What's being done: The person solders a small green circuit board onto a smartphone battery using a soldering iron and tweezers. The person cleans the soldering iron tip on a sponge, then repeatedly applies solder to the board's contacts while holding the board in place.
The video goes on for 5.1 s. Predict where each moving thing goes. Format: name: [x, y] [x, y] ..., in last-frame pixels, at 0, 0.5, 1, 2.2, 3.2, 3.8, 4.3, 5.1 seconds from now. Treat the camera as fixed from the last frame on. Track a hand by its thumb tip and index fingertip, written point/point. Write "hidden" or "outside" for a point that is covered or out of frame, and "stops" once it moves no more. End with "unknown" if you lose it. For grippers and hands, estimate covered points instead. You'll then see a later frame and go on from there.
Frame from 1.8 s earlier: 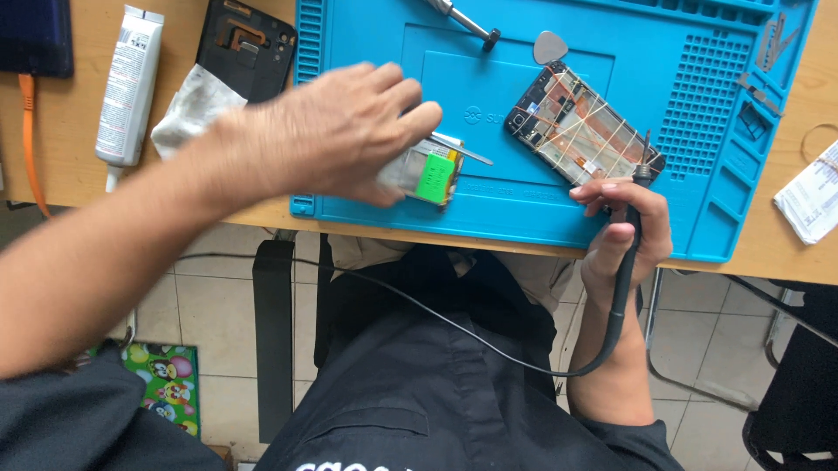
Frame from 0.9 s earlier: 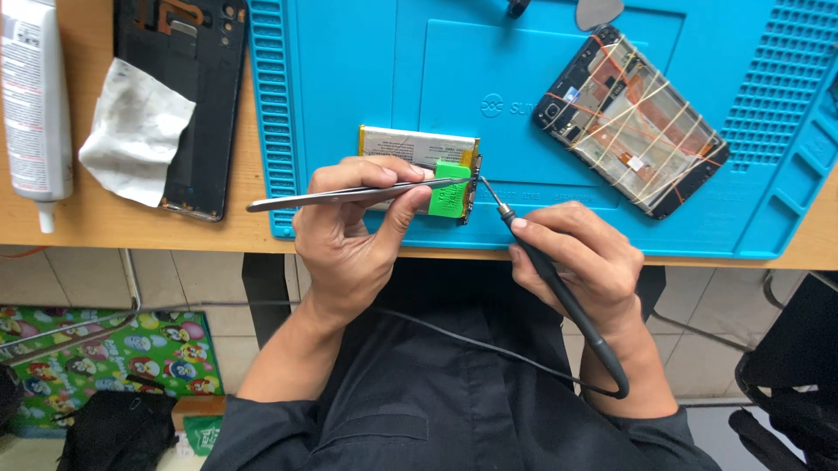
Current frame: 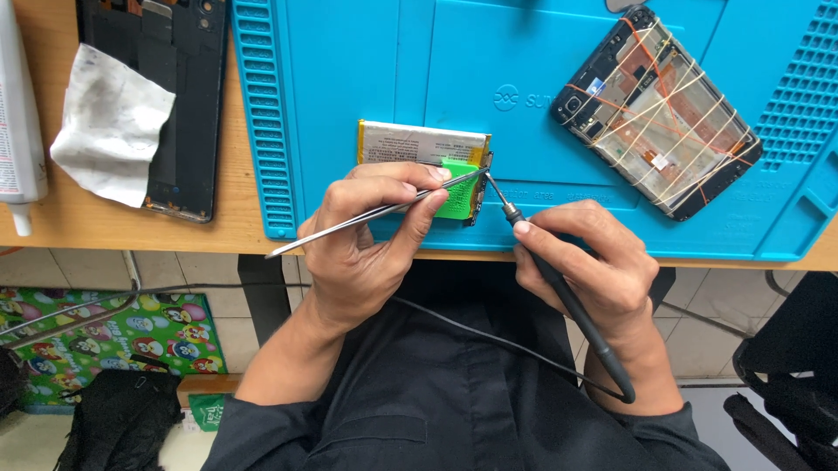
metal tweezers: [377, 213] [376, 215] [375, 213] [360, 214] [380, 227] [375, 220] [374, 219] [333, 222]
left hand: [444, 202]/[411, 195] [444, 201]/[412, 196] [442, 199]/[409, 194] [430, 202]/[390, 195] [447, 212]/[414, 206] [443, 204]/[412, 200] [443, 203]/[410, 198] [398, 204]/[349, 205]
right hand: [519, 232]/[517, 230] [520, 233]/[518, 230] [518, 230]/[515, 231] [517, 233]/[515, 231] [517, 231]/[514, 230] [517, 232]/[515, 232] [519, 229]/[515, 231] [534, 234]/[543, 228]

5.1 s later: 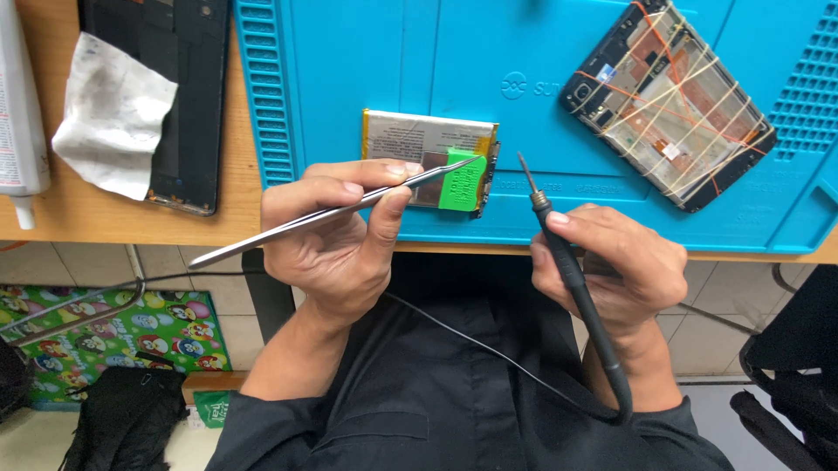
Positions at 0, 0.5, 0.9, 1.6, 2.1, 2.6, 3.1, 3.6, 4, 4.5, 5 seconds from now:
metal tweezers: [338, 211] [337, 205] [338, 205] [339, 204] [339, 205] [340, 204] [340, 204] [358, 201] [358, 200] [368, 200] [368, 199]
black soldering iron: [571, 272] [558, 273] [554, 272] [547, 273] [543, 272] [544, 273] [558, 276] stops
left hand: [405, 193]/[354, 193] [404, 190]/[354, 185] [406, 190]/[356, 186] [407, 190]/[357, 186] [409, 190]/[359, 186] [410, 192]/[360, 185] [412, 192]/[361, 184] [431, 194]/[386, 182] [432, 194]/[387, 182] [439, 194]/[398, 179] [439, 192]/[396, 180]
right hand: [542, 225]/[551, 218] [527, 231]/[532, 218] [525, 227]/[529, 214] [520, 228]/[522, 215] [518, 227]/[520, 213] [521, 228]/[524, 217] [536, 236]/[540, 229] [533, 230]/[526, 223] [536, 226]/[522, 222] [531, 227]/[517, 221] [527, 231]/[517, 222]

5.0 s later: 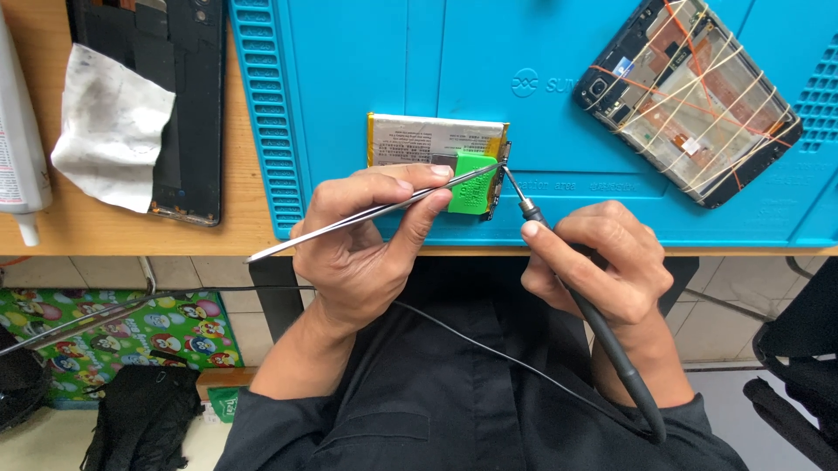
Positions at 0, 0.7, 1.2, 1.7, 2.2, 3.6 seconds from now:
metal tweezers: [375, 212] [383, 209] [392, 223] [392, 223] [389, 219] [386, 217]
black soldering iron: [574, 283] [591, 278] [589, 281] [593, 279] [599, 279] [603, 274]
left hand: [448, 201]/[403, 192] [454, 196]/[419, 185] [459, 205]/[428, 199] stops
right hand: [539, 236]/[528, 227] [549, 228]/[536, 223] [548, 228]/[535, 224] [547, 227]/[535, 223] [547, 224]/[539, 225] [550, 215]/[538, 221]

